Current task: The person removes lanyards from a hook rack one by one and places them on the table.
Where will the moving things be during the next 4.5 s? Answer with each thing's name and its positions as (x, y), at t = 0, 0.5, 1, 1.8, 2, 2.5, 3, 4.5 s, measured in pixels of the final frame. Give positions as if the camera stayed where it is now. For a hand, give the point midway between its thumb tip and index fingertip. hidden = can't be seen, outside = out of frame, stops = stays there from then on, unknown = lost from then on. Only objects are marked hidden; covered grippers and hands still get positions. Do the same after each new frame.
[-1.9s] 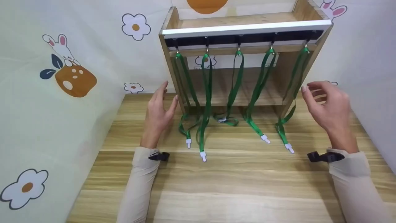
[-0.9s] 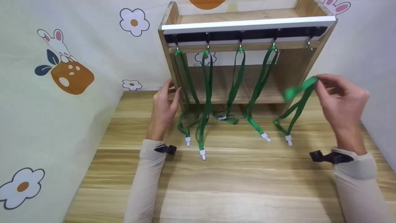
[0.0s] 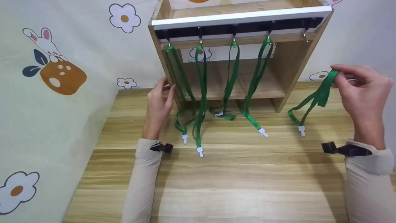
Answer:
green lanyard with white clip: (316, 99) (314, 97) (308, 102) (301, 110) (300, 111) (298, 116) (301, 116) (302, 121)
right hand: (334, 69) (333, 72) (321, 81) (306, 99) (305, 101) (304, 107) (303, 107) (264, 93)

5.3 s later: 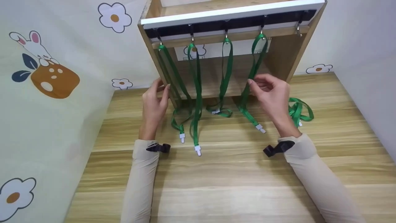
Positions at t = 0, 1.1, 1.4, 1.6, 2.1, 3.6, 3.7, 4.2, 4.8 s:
green lanyard with white clip: (250, 84) (257, 120) (270, 120) (273, 119) (265, 120) (258, 120) (258, 120) (258, 119) (248, 123)
right hand: (248, 81) (266, 108) (280, 109) (283, 107) (270, 107) (263, 113) (264, 113) (265, 113) (264, 106)

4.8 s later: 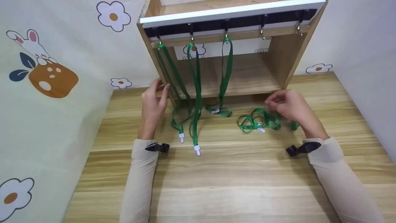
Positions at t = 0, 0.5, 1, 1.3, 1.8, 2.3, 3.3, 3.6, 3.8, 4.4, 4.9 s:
green lanyard with white clip: (225, 81) (225, 81) (225, 79) (224, 78) (223, 78) (223, 71) (214, 127) (218, 126) (219, 122) (211, 113) (218, 123)
right hand: (264, 106) (233, 98) (221, 78) (222, 75) (217, 75) (213, 76) (214, 128) (217, 121) (216, 111) (212, 107) (217, 120)

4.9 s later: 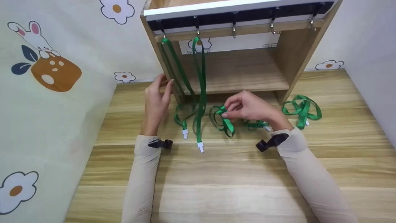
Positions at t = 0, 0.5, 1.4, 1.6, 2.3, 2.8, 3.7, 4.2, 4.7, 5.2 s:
green lanyard with white clip: (202, 93) (202, 93) (202, 93) (202, 93) (202, 93) (202, 93) (202, 93) (199, 91) (196, 100) (220, 132)
left hand: (170, 79) (170, 79) (170, 79) (170, 79) (170, 79) (169, 78) (199, 85) (196, 86) (195, 87) (218, 109)
right hand: (222, 117) (222, 117) (226, 103) (232, 94) (305, 65) (297, 66) stops

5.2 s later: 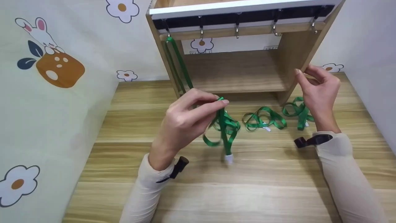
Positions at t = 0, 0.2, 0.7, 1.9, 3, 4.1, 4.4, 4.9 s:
green lanyard with white clip: (222, 129) (220, 128) (223, 143) (219, 156) (218, 149) stops
left hand: (220, 107) (221, 110) (230, 135) (220, 143) (199, 91) (185, 78) stops

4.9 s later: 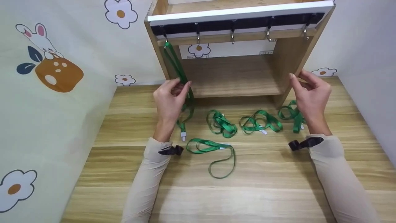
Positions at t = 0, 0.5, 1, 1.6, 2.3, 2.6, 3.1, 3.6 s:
green lanyard with white clip: (185, 89) (185, 87) (172, 84) (169, 87) (170, 90) (167, 96) (175, 113) (178, 122)
left hand: (185, 83) (183, 83) (164, 74) (152, 72) (149, 69) (152, 78) (171, 100) (173, 114)

